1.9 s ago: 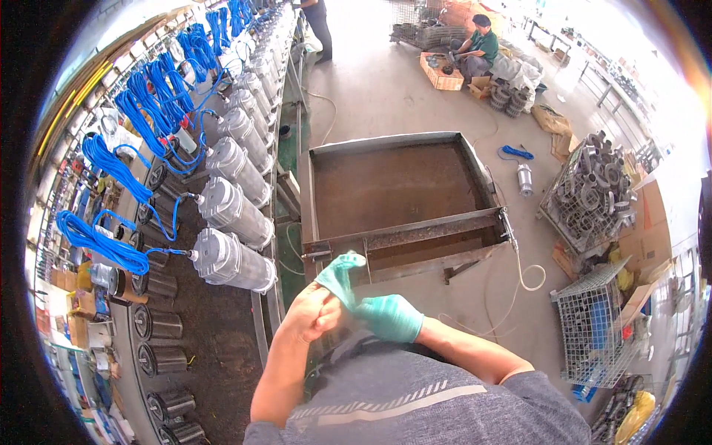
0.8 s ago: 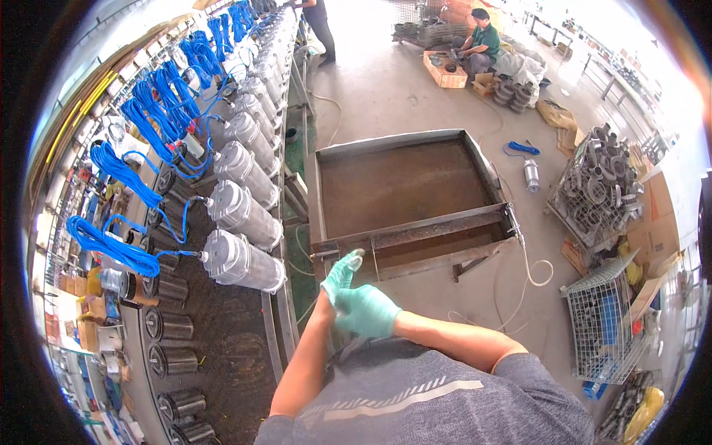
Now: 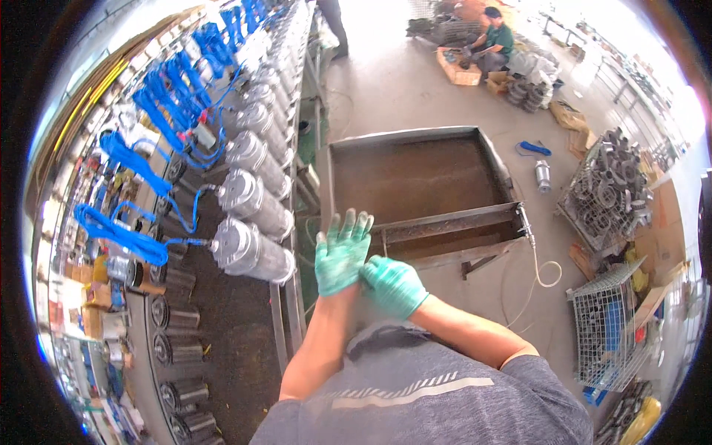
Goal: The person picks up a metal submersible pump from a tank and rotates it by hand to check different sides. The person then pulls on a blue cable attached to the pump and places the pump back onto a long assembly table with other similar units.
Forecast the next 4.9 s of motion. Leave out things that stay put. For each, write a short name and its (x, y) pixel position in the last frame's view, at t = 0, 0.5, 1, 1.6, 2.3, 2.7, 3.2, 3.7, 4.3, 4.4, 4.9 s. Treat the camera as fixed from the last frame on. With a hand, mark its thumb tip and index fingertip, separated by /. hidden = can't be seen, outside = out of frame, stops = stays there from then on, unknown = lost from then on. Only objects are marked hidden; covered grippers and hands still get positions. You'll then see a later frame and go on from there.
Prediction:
silver metal submersible pump: (251, 253) (251, 253) (251, 253) (251, 253) (251, 253) (251, 253) (251, 253) (252, 247) (264, 274) (308, 276) (416, 246)
coiled blue power cable: (120, 235) (120, 235) (120, 235) (120, 235) (123, 223) (110, 228) (208, 297) (239, 288) stops
left hand: (320, 231)/(338, 212) (303, 231)/(319, 208) (345, 218)/(338, 222) (351, 253)/(352, 240) (156, 228)/(142, 237) (141, 255)/(128, 260) (219, 313)/(209, 309) (220, 238)/(225, 231) (198, 271)/(220, 287) (210, 269)/(230, 288) (343, 248)/(356, 248)
right hand: (367, 282)/(369, 273) (357, 299)/(361, 290) (345, 280)/(350, 273) (346, 317)/(346, 314) (439, 276)/(440, 280) (430, 280)/(432, 283) (426, 282)/(429, 287) (431, 286)/(432, 291) (391, 275)/(387, 278) (388, 254)/(377, 261) (468, 225)/(460, 233)

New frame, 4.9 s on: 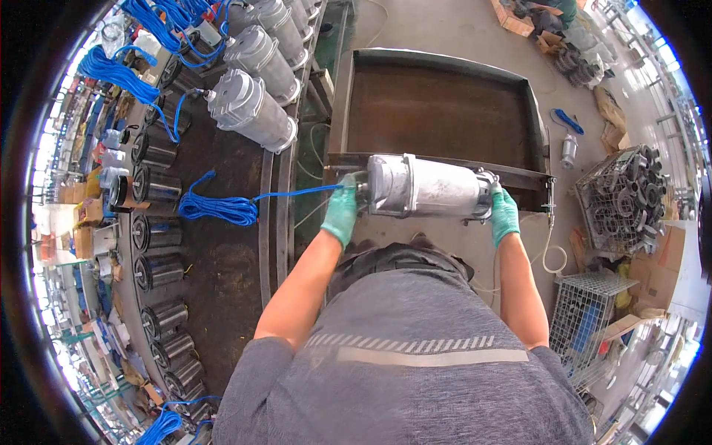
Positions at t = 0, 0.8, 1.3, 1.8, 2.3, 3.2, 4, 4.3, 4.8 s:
metal air nozzle with hose: (551, 197) (551, 197) (550, 201) (548, 192) (518, 186) (498, 178) (496, 175) (489, 176) (498, 174)
left hand: (345, 176)/(360, 177) (375, 186)/(370, 189) (391, 189)/(371, 165) (383, 189)/(368, 164) (400, 192)/(382, 164) (400, 193)/(380, 163) unknown
right hand: (492, 181)/(480, 186) (496, 182)/(487, 189) (539, 218)/(552, 213) (537, 205)/(542, 202) (513, 189)/(511, 179) (495, 183)/(495, 175) (493, 177)/(497, 173) (486, 179)/(491, 177) (493, 176)/(499, 171)

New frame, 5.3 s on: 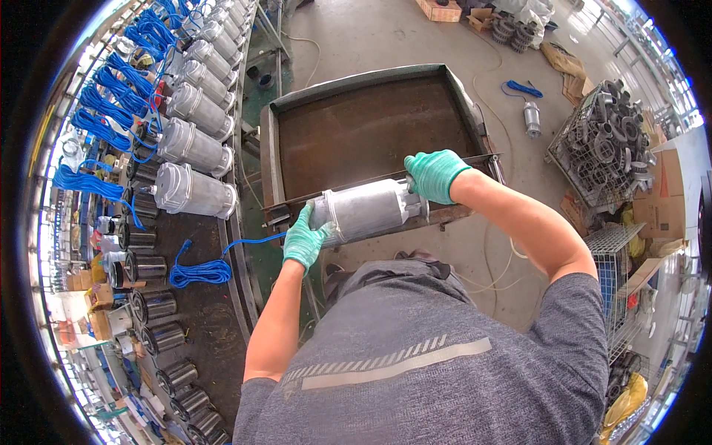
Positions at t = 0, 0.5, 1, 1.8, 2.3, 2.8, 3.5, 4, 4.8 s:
metal air nozzle with hose: (409, 180) (408, 179) (407, 180) (409, 183) (408, 182) (408, 177) (419, 180) (432, 187) (441, 183)
left hand: (333, 226)/(310, 203) (333, 225)/(310, 202) (333, 226)/(310, 203) (334, 226)/(311, 202) (334, 226)/(310, 203) (335, 224)/(311, 201) (341, 227)/(316, 204) (332, 227)/(324, 207) (333, 226)/(326, 205)
right hand: (410, 182)/(419, 171) (407, 182)/(422, 178) (412, 181)/(424, 183) (413, 179)/(417, 170) (411, 186)/(413, 171) (404, 177)/(415, 167) (419, 185)/(433, 178) (431, 186)/(445, 183) (432, 179)/(452, 179)

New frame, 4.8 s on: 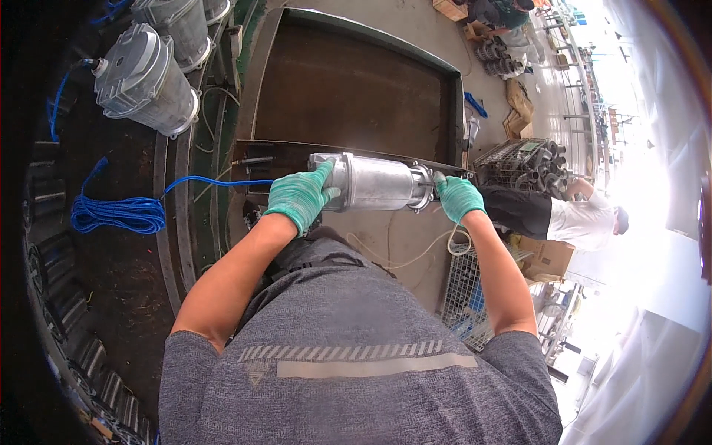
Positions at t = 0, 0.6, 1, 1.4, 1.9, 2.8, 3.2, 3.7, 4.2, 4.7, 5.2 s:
silver metal submersible pump: (372, 182) (372, 183) (372, 182) (371, 183) (370, 181) (374, 183) (370, 188) (368, 185) (371, 190) (360, 182) (356, 181)
metal air nozzle with hose: (437, 184) (437, 180) (427, 176) (422, 177) (427, 169) (424, 171) hidden hidden hidden (477, 194) (459, 178)
left hand: (337, 192)/(327, 163) (335, 192)/(326, 163) (333, 192)/(322, 163) (330, 193)/(319, 162) (329, 191)/(317, 159) (334, 187)/(325, 159) (338, 187)/(331, 156) (340, 184)/(333, 151) (338, 188)/(329, 163) (316, 189)/(309, 155) (309, 187)/(305, 153)
right hand: (435, 179)/(444, 183) (439, 181)/(441, 168) (434, 184)/(431, 173) (427, 184)/(431, 175) (432, 186)/(428, 180) (431, 187)/(430, 176) (427, 180)/(422, 163) (429, 167)/(429, 153) (429, 169)/(424, 160) (429, 177)/(434, 172) (453, 180)/(466, 177)

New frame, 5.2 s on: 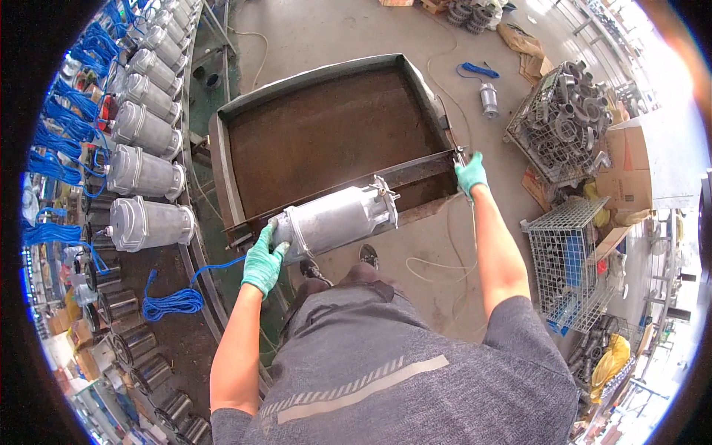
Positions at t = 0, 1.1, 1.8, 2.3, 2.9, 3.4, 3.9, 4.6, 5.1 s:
silver metal submersible pump: (332, 221) (333, 222) (332, 221) (333, 220) (332, 223) (333, 221) (335, 219) (341, 216) (346, 214)
metal air nozzle with hose: (461, 161) (377, 189) (378, 187) (377, 186) (377, 188) (462, 167) (467, 176) (457, 171) (457, 171)
metal socket driver tool: (240, 240) (240, 240) (240, 240) (240, 240) (240, 240) (240, 240) (240, 240) (244, 240) (263, 249)
left hand: (286, 245)/(273, 219) (293, 245)/(278, 222) (294, 246)/(280, 221) (294, 244)/(279, 220) (291, 245)/(277, 221) (290, 245)/(275, 220) (291, 244)/(274, 222) (245, 241)/(240, 235) (257, 248)/(257, 247)
right hand: (456, 166)/(474, 155) (381, 199)/(390, 187) (380, 197)/(391, 186) (381, 197)/(390, 184) (380, 193)/(387, 184) (464, 173)/(466, 172) (455, 156)/(462, 146) (387, 184)/(386, 173) (392, 182)/(388, 173)

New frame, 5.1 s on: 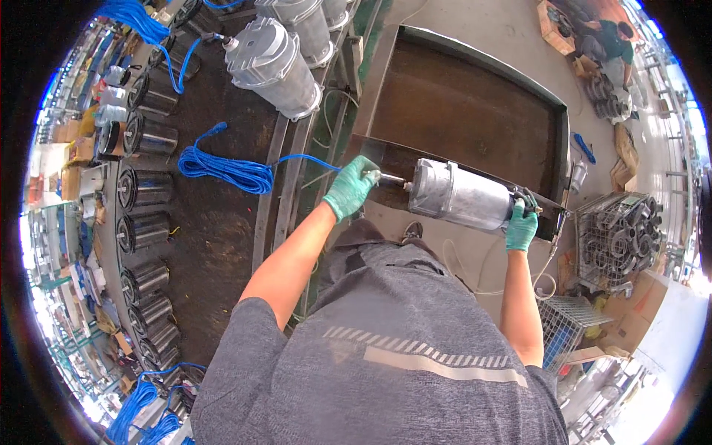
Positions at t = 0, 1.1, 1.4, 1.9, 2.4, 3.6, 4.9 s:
metal socket driver tool: (384, 178) (397, 183) stops
left hand: (377, 173)/(375, 171) (400, 179)/(406, 174) (394, 192)/(392, 173) (396, 188)/(402, 177) (388, 193)/(392, 171) (395, 190)/(400, 174) (388, 188)/(395, 168)

